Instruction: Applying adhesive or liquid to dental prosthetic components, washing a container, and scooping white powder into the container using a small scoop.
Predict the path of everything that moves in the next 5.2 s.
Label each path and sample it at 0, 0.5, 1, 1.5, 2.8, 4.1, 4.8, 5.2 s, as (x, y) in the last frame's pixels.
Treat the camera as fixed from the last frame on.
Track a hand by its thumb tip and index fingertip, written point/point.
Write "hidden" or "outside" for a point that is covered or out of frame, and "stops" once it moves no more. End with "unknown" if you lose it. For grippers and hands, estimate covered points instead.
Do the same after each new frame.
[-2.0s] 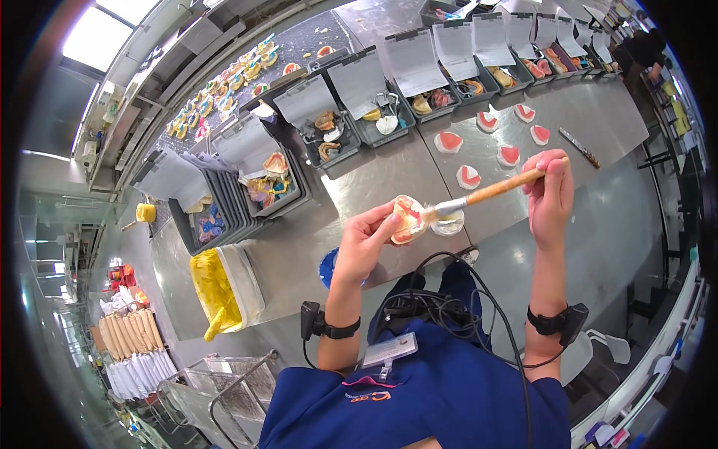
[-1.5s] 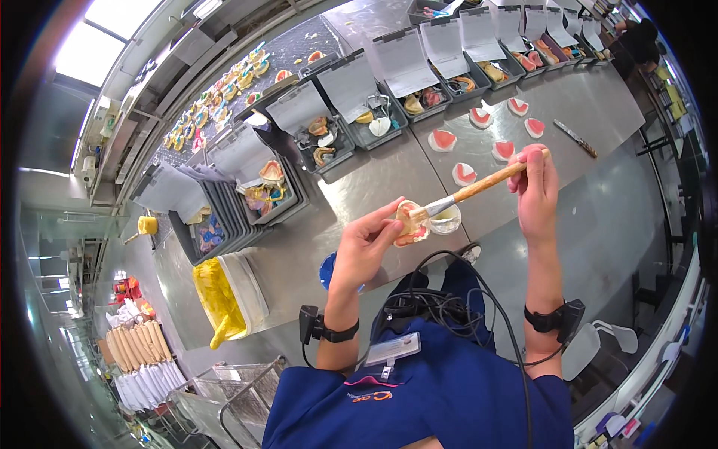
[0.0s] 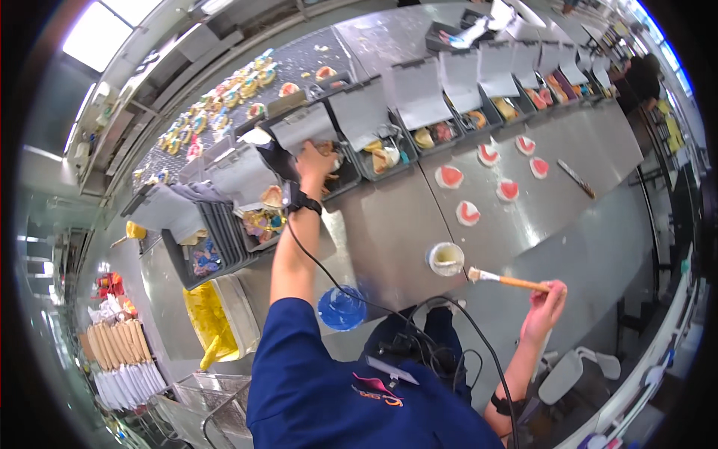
wooden-handled brush: (510, 282) (455, 259) (458, 256) (458, 246) (471, 263) (482, 241) (510, 253) (507, 264)
yellow dental model with teeth: (326, 152) (320, 160) (346, 260) (356, 280) (396, 278) (408, 291) (336, 167) (334, 185)
left hand: (335, 154)/(311, 145) (328, 171)/(309, 154) (348, 277)/(332, 244) (342, 288)/(350, 253) (381, 268)/(389, 254) (387, 274)/(405, 269) (322, 167)/(310, 173) (320, 186)/(312, 184)
right hand: (562, 286)/(549, 286) (463, 259)/(465, 256) (466, 260)/(467, 254) (465, 244)/(467, 243) (538, 233)/(516, 241) (541, 217)/(526, 222) (561, 251)/(547, 253) (557, 260)/(544, 262)

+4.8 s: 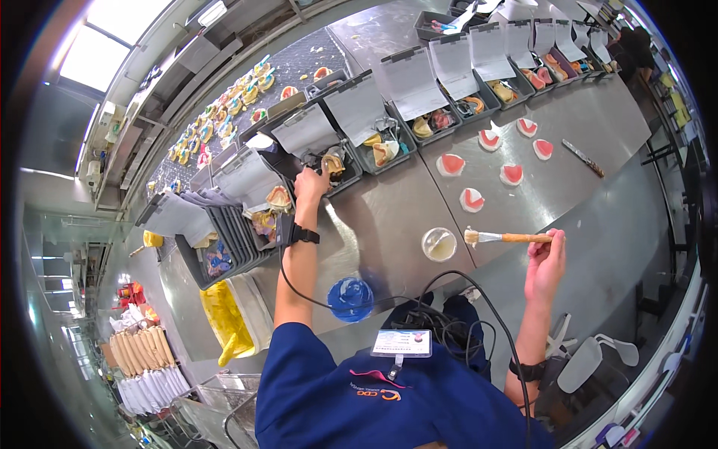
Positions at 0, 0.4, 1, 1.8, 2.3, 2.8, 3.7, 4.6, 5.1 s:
wooden-handled brush: (512, 237) (508, 249) (461, 245) (468, 239) (474, 239) (492, 237) (501, 245) (503, 239) (489, 250)
yellow dental model with teeth: (332, 165) (331, 180) stops
horseshoe dental model on black base: hidden hidden (314, 190) (384, 243) (404, 252) (411, 265) (416, 272) (394, 241) (329, 152)
left hand: (322, 166)/(313, 173) (323, 184)/(316, 183) (310, 191)/(303, 181) (375, 247)/(372, 230) (394, 250)/(398, 236) (405, 259)/(417, 252) (407, 268)/(412, 250) (383, 239)/(384, 223) (320, 152)/(309, 153)
right hand: (564, 232)/(550, 235) (561, 242)/(547, 245) (478, 238)/(479, 238) (494, 228)/(492, 233) (534, 215)/(516, 218) (558, 209)/(536, 214) (564, 215)/(543, 218) (554, 216)/(542, 223) (534, 245)/(525, 245)

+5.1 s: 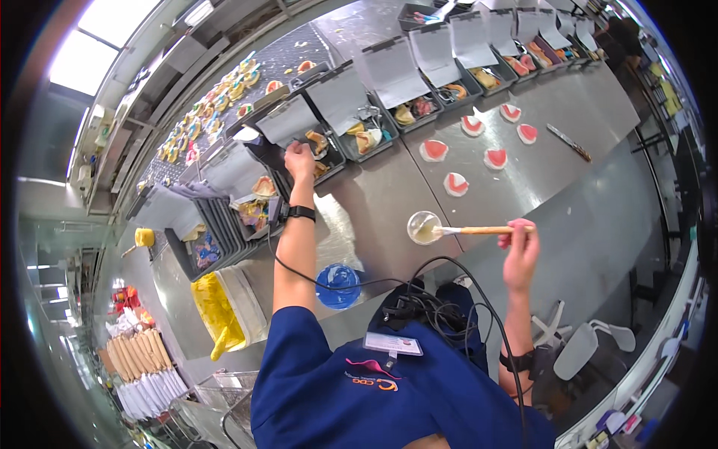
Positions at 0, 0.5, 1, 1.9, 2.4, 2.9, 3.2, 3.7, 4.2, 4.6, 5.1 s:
wooden-handled brush: (473, 230) (445, 227) (445, 227) (445, 227) (445, 227) hidden hidden hidden hidden hidden hidden
blue rubber mixing bowl: (338, 286) (338, 286) (339, 278) (491, 385) outside outside outside (214, 446) (171, 417) (167, 416) (129, 371)
metal spatula with wooden handle: (568, 143) (568, 143) (568, 143) (607, 126) (426, 342) (314, 378) (256, 396) (212, 369) (172, 337) (158, 350) (136, 327)
left hand: (307, 143)/(296, 144) (235, 270)/(246, 264) (332, 284)/(348, 265) (454, 396)/(442, 365) outside outside outside outside/(217, 437) (180, 427)/(176, 414) (172, 423)/(171, 416) (131, 377)/(130, 369)
right hand: (520, 224)/(510, 225) (482, 270)/(491, 241) (598, 196)/(606, 178) (618, 134)/(609, 133) (449, 363)/(445, 363) (322, 397)/(325, 395) (255, 412)/(257, 412) (215, 389)/(211, 381) (173, 354)/(171, 349) (157, 361)/(156, 358) (139, 351)/(140, 349)

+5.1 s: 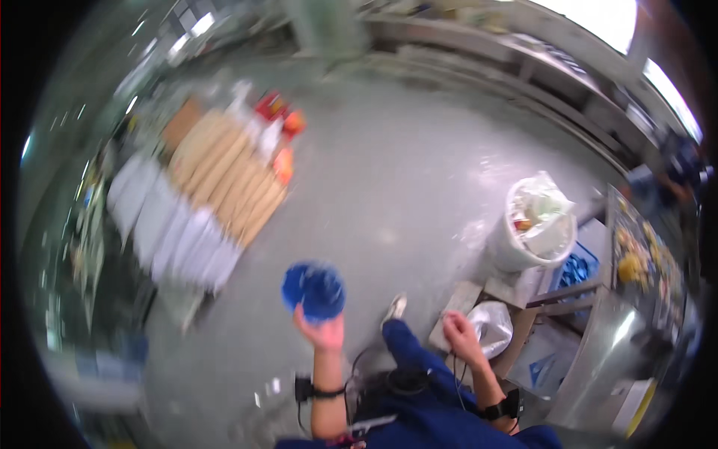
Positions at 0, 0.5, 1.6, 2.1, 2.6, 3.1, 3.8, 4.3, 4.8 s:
blue rubber mixing bowl: (313, 292) (316, 166) (346, 71) (408, 39) (424, 17) (425, 10) (434, 14) stops
metal spatula with wooden handle: (476, 272) (451, 171) (391, 77) (428, 50) (435, 23) (436, 15) (449, 9) stops
left hand: (295, 305)/(308, 282) (304, 174)/(316, 171) (338, 80)/(340, 82) (398, 43)/(404, 47) (418, 25)/(423, 30) (424, 16)/(425, 22) (427, 22)/(426, 28) (426, 17)/(427, 21) (433, 16)/(433, 18)
right hand: (446, 321)/(443, 316) (461, 179)/(448, 186) (386, 80)/(386, 81) (420, 48)/(421, 52) (427, 21)/(430, 26) (430, 15)/(432, 17) (445, 7)/(447, 10) (447, 11)/(449, 12) (443, 15)/(443, 17)

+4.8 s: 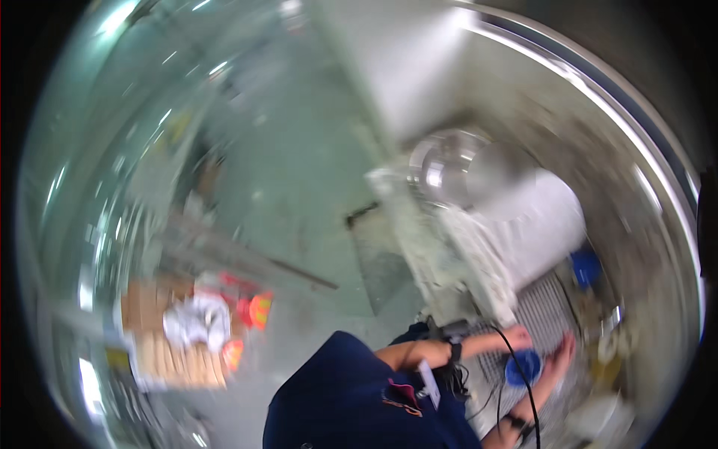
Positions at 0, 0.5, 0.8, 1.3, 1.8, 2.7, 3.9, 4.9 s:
blue rubber mixing bowl: (523, 368) (523, 368) (523, 368) (523, 368) (523, 368) (523, 368) (523, 368) (561, 336)
metal spatula with wooden handle: (590, 336) (579, 327) (572, 328) (541, 346) (544, 349) (541, 336) (553, 349) (569, 355)
left hand: (532, 342)/(528, 343) (512, 347)/(510, 349) (505, 347)/(503, 350) (520, 347)/(517, 330) (530, 352)/(517, 354) (538, 340)/(524, 345) (536, 345)/(526, 354) (563, 343)/(562, 306)
right hand: (570, 337)/(570, 332) (572, 312)/(572, 307) (574, 322)/(569, 316) (553, 341)/(557, 336) (576, 339)/(572, 331) (561, 323)/(556, 317) (572, 338)/(567, 334) (572, 344)/(567, 344)

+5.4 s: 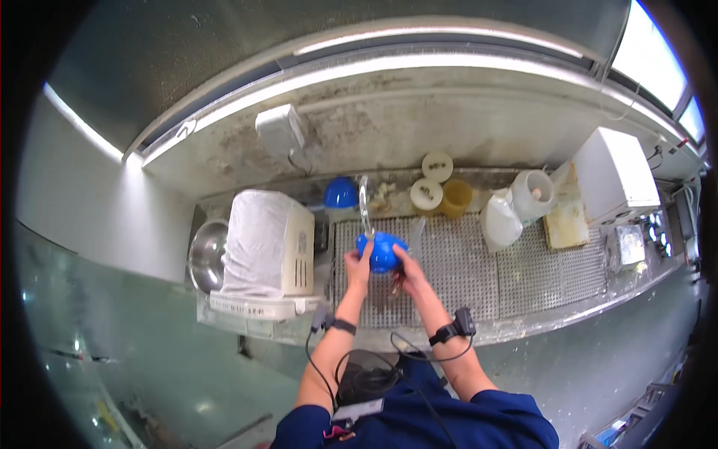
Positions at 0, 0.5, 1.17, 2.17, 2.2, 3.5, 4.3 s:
blue rubber mixing bowl: (381, 251) (387, 251) (396, 255) (393, 240) (394, 238) (394, 249) (414, 238)
metal spatula with wooden handle: (408, 256) (405, 265) (402, 288) (410, 258) (414, 250) (412, 260) (446, 239)
left hand: (372, 244)/(358, 247) (358, 246)/(369, 248) (376, 243)/(386, 245) (398, 246)/(400, 241) (399, 244)/(401, 239) (371, 232)/(387, 235) (383, 245)/(385, 242)
right hand: (396, 246)/(394, 253) (396, 255)/(391, 263) (419, 246)/(399, 254) (407, 238)/(404, 240) (406, 238)/(407, 237) (415, 239)/(395, 255) (426, 240)/(435, 232)

